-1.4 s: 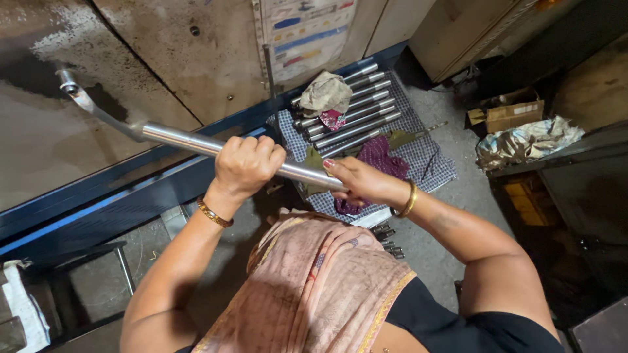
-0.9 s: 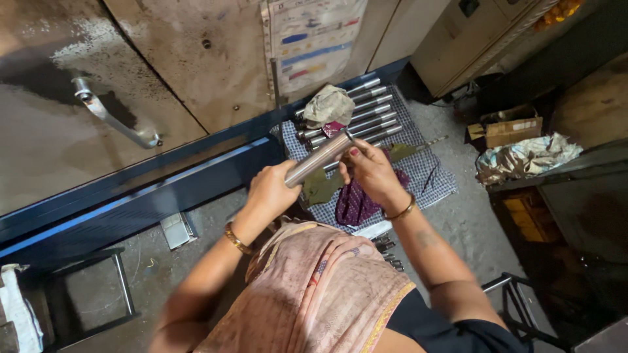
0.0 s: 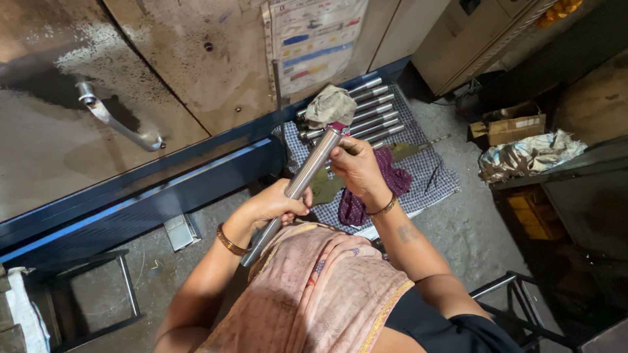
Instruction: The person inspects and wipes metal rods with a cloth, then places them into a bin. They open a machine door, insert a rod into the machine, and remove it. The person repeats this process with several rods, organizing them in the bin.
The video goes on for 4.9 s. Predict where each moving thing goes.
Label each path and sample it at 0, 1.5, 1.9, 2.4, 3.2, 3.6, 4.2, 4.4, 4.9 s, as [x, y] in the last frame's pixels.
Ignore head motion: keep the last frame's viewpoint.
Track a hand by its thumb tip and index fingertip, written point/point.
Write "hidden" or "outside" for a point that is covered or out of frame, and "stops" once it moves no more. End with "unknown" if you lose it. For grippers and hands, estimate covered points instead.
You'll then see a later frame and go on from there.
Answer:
shiny steel tube: [292, 194] [295, 197] [314, 167] [334, 185] [317, 178] [323, 181] [316, 180] [319, 182] [314, 177]
small abrasive scrap: [348, 148] [336, 129] [345, 122] hidden hidden hidden [318, 152] [319, 151] [321, 146]
left hand: [308, 212]/[308, 206] [303, 162]/[308, 190] [328, 165]/[327, 172] [351, 200]/[345, 194] [333, 188]/[333, 186] [339, 200]/[334, 200] [331, 193]/[323, 198] [331, 205]/[322, 203] [331, 192]/[326, 194]
right hand: [334, 149]/[328, 147] [329, 131]/[337, 134] [340, 128]/[351, 126] [347, 133]/[337, 152] [324, 159]/[338, 154] [347, 159]/[307, 142] [326, 153]/[302, 146] [342, 150]/[306, 157] [326, 147]/[303, 146]

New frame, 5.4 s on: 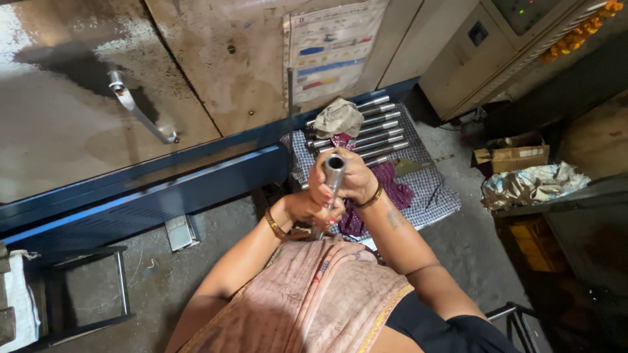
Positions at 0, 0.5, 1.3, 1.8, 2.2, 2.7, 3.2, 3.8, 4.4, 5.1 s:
shiny steel tube: [328, 194] [301, 183] [276, 186] [259, 192] [209, 225] [197, 240] [194, 260] [185, 251] [187, 246] [161, 285]
left hand: [331, 222]/[325, 218] [315, 196]/[305, 196] [287, 180]/[280, 190] [241, 171]/[237, 175] [76, 198]/[76, 202] [138, 257]/[125, 235] [94, 288]/[117, 248] [98, 268]/[115, 248] [100, 268]/[111, 241] [177, 287]/[155, 286]
right hand: [340, 157]/[324, 179] [385, 154]/[382, 154] [399, 164]/[403, 162] [280, 224]/[283, 214] [273, 252]/[272, 240] [241, 245]/[245, 231] [250, 275]/[247, 267] [226, 258]/[234, 244] [230, 258]/[236, 243] [169, 283]/[154, 275]

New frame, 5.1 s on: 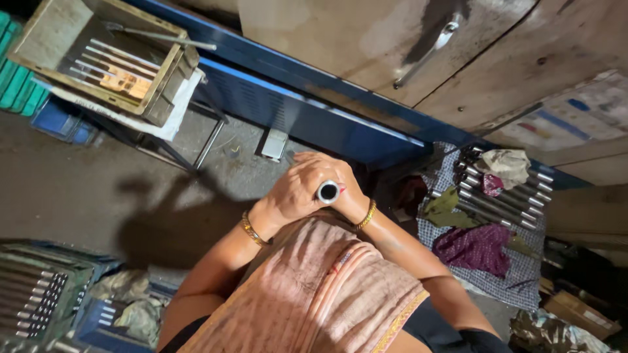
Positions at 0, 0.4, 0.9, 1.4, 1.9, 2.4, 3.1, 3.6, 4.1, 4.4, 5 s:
shiny steel tube: [316, 180] [288, 182] [282, 181] [277, 170] [279, 181] [258, 189] [234, 201] [237, 192] [212, 174] [192, 142] [162, 60]
left hand: [342, 193]/[334, 180] [327, 198]/[326, 193] [293, 166]/[284, 161] [229, 133]/[234, 137] [287, 159]/[290, 160] [242, 173]/[249, 174] [223, 173]/[226, 179] [238, 170]/[241, 173] [201, 161]/[206, 166] [139, 145]/[141, 149] [153, 107]/[158, 105]
right hand: [307, 182]/[302, 168] [280, 183]/[268, 165] [289, 202]/[284, 178] [300, 201]/[304, 172] [269, 209]/[271, 179] [261, 205]/[259, 179] [238, 226]/[229, 204] [235, 214]/[227, 189] [219, 179]/[202, 163] [242, 138]/[209, 120] [183, 83]/[191, 82]

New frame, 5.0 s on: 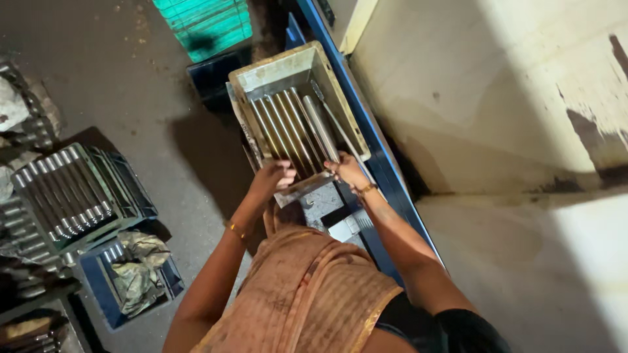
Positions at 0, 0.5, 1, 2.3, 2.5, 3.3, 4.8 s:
shiny steel tube: [322, 133] [317, 118] [319, 120] [319, 121] [319, 121] [318, 137] [316, 65]
shiny steel tube: [310, 126] [310, 126] [310, 126] [310, 126] [310, 126] [308, 131] [301, 54]
left hand: [284, 168]/[289, 163] [267, 193]/[269, 186] [275, 205]/[273, 201] [292, 191]/[291, 187] [298, 167]/[299, 159] [274, 132]/[279, 118] [274, 136]/[279, 120]
right hand: [322, 161]/[327, 159] [314, 140]/[326, 123] [331, 152]/[340, 135] [329, 157]/[322, 147] [329, 161]/[322, 150] [301, 114]/[294, 96] [309, 33]/[320, 27]

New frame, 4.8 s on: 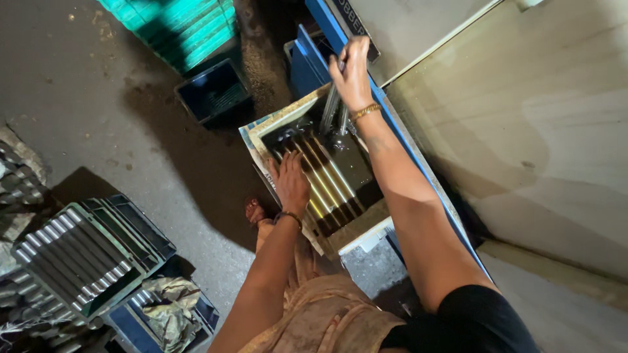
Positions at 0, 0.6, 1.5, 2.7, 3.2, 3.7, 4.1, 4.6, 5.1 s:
pair of steel tubes: [331, 175] [331, 175] [326, 167] [369, 182] [388, 190] [399, 202] [389, 200] [390, 202] [394, 207]
right hand: [331, 54]/[345, 48] [329, 71]/[356, 33] [306, 142]/[293, 125] [368, 161]/[374, 160] [406, 186]/[417, 186] [421, 210]/[436, 205] [421, 211]/[441, 203] [377, 208]/[371, 194] [364, 202]/[350, 186]

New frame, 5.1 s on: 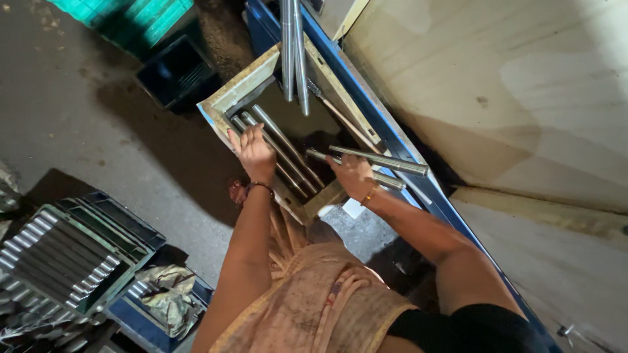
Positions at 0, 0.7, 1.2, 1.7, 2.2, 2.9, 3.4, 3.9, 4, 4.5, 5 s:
pair of steel tubes: [368, 166] [375, 165] [379, 165] stops
pair of steel tubes: [284, 151] [284, 151] [284, 151] [283, 151] [291, 142] [296, 110] [275, 68] [276, 58] stops
right hand: [343, 167]/[327, 152] [352, 175]/[341, 164] [324, 154]/[315, 147] [252, 128]/[242, 113] [266, 117]/[268, 100] [291, 88]/[300, 86] [255, 32]/[265, 21] [248, 26]/[257, 2] [250, 26]/[260, 2] [266, 99]/[253, 96] [244, 125]/[233, 110]

